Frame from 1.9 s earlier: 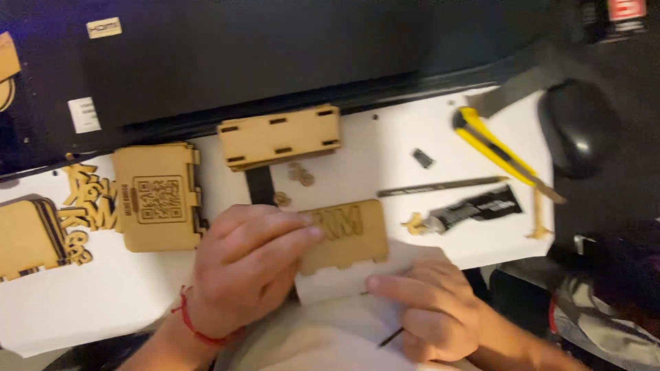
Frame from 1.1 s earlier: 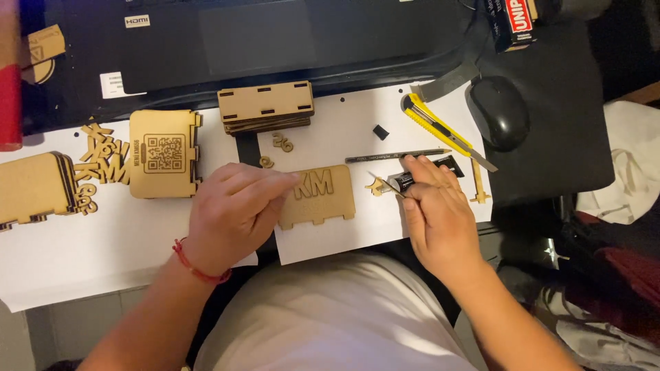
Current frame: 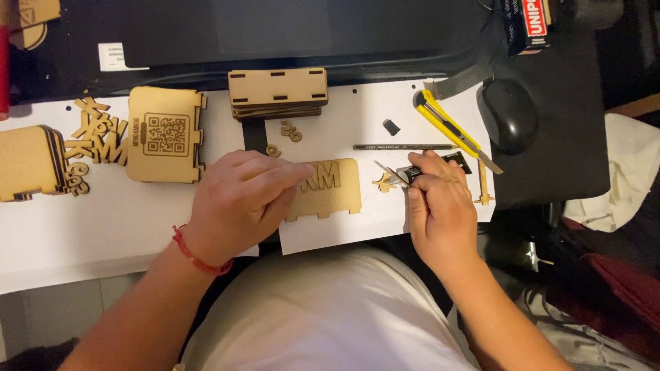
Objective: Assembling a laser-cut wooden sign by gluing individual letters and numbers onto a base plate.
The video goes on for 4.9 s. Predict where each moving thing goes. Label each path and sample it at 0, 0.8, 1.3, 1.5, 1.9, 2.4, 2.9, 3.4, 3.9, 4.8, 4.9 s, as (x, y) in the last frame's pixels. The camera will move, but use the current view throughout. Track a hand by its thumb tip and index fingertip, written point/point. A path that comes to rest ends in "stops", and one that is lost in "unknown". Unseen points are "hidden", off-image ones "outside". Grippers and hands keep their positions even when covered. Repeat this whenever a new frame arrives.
thin wooden glue stick: (392, 173) (436, 187) (395, 208) (393, 205) (392, 204) (410, 202) (392, 201) (394, 202) (427, 221) (422, 232) (422, 234)
small wooden number 6: (273, 150) hidden hidden hidden hidden (329, 193) (318, 201) (326, 201) (370, 211) (395, 226) (395, 224)
left hand: (292, 181)/(309, 170) (270, 152)/(264, 149) (255, 150)/(280, 152) (265, 144)/(270, 155) (281, 162)/(290, 153) (327, 204)/(340, 184) (315, 212)/(330, 196) (321, 213)/(338, 192) (367, 225)/(378, 210) (384, 240)/(394, 229) (386, 237)/(394, 223)
right hand: (412, 185)/(414, 193) (442, 199)/(438, 199) (408, 236)/(402, 241) (404, 231)/(397, 238) (402, 228)/(400, 233) (425, 228)/(424, 225) (404, 225)/(403, 230) (407, 228)/(410, 226) (446, 235)/(449, 233) (448, 245)/(448, 241) (450, 245)/(450, 241)

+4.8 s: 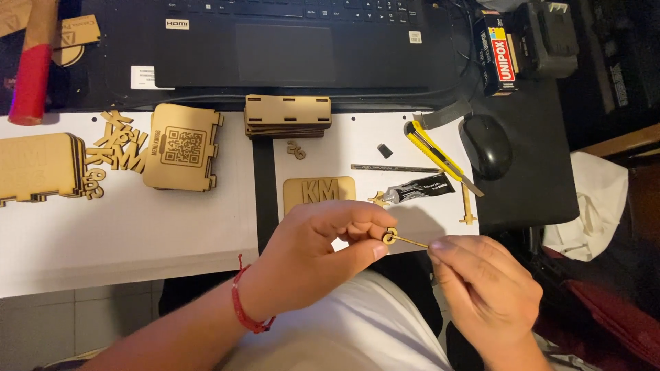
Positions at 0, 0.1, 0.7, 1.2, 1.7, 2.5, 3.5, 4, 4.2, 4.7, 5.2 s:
thin wooden glue stick: (412, 242) (413, 244) (425, 243) (423, 243) (422, 247) (420, 253) (424, 246) (434, 243) (431, 250) (429, 254) (430, 237)
small wooden number 6: (389, 236) (389, 233) (396, 237) (399, 242) (401, 244) (401, 244) (401, 246) (400, 251) stops
left hand: (380, 245)/(389, 235) (381, 242)/(389, 229) (388, 245)/(395, 237) (392, 249)/(399, 241) (394, 251)/(400, 242) (395, 251)/(401, 238) (391, 253)/(405, 229) (387, 255)/(401, 226) (388, 256)/(400, 232) (388, 258)/(379, 266) (387, 257)/(400, 230)
right hand: (435, 254)/(435, 249) (437, 254)/(437, 250) (457, 250)/(449, 244) (453, 247)/(445, 243) (450, 251)/(442, 246) (453, 258)/(443, 252) (457, 252)/(451, 248) (472, 244)/(458, 242) (464, 253)/(454, 246) (467, 255)/(457, 248) (465, 240)/(459, 236)

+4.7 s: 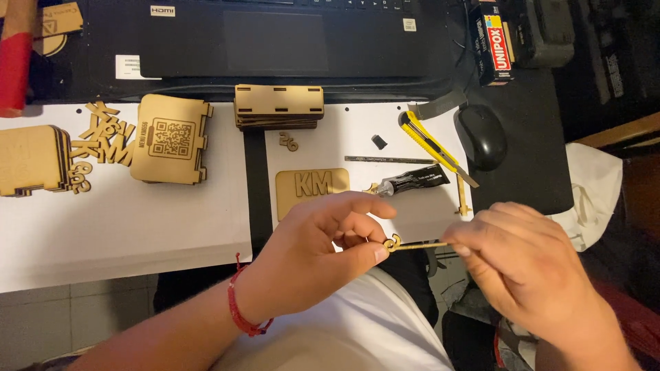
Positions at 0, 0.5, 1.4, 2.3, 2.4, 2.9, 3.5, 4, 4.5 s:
thin wooden glue stick: (423, 245) (424, 228) (466, 250) (391, 247) (391, 247) (396, 244) (392, 248) (396, 249) (398, 258)
small wooden number 6: (392, 243) (392, 245) (385, 239) (390, 249) (391, 251) (392, 249) (399, 255) (401, 255) (397, 262)
left hand: (381, 249)/(373, 257) (380, 249)/(393, 221) (375, 245)/(391, 236) (384, 251)/(393, 240) (387, 252)/(396, 245) (390, 252)/(397, 244) (391, 253)/(402, 251) (395, 252)/(408, 251) (393, 271)/(401, 252)
right hand: (461, 245)/(451, 239) (459, 230)/(453, 227) (488, 264)/(484, 251) (421, 266)/(418, 251) (418, 264)/(415, 249) (424, 252)/(422, 243) (415, 256)/(416, 250) (421, 260)/(422, 251) (569, 292)/(559, 270)

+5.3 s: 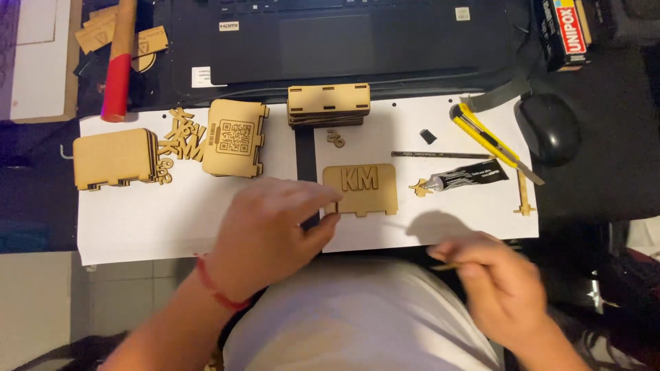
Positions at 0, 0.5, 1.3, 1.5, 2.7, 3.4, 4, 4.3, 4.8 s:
thin wooden glue stick: (448, 267) (389, 231) (388, 225) (388, 225) (359, 227) (359, 225) (358, 240) stops
left hand: (332, 216)/(335, 201) (349, 207)/(338, 210) (351, 205)/(337, 213) (338, 214)/(346, 205) (338, 200)/(339, 202) (337, 199)/(338, 197) (331, 196)/(338, 196) (333, 196)/(337, 197) (331, 191)/(338, 195)
right hand: (467, 267)/(451, 262) (411, 230)/(404, 232) (411, 227)/(395, 212) (411, 226)/(401, 223) (381, 221)/(385, 232) (381, 215)/(378, 222) (382, 226)/(380, 233) stops

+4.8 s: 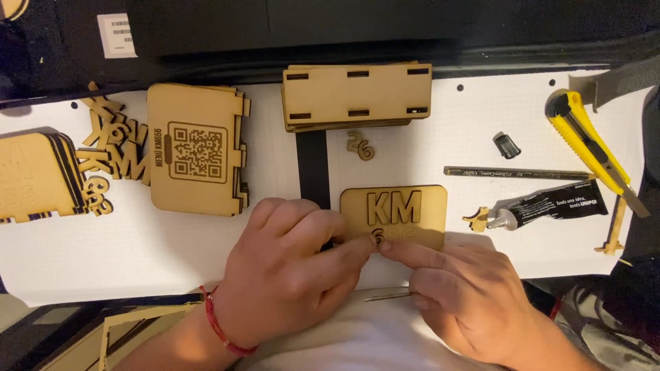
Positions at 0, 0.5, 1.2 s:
thin wooden glue stick: (389, 297) (388, 296) (429, 315)
right hand: (422, 286)/(417, 291) (418, 285)/(415, 289) (462, 312)/(450, 303)

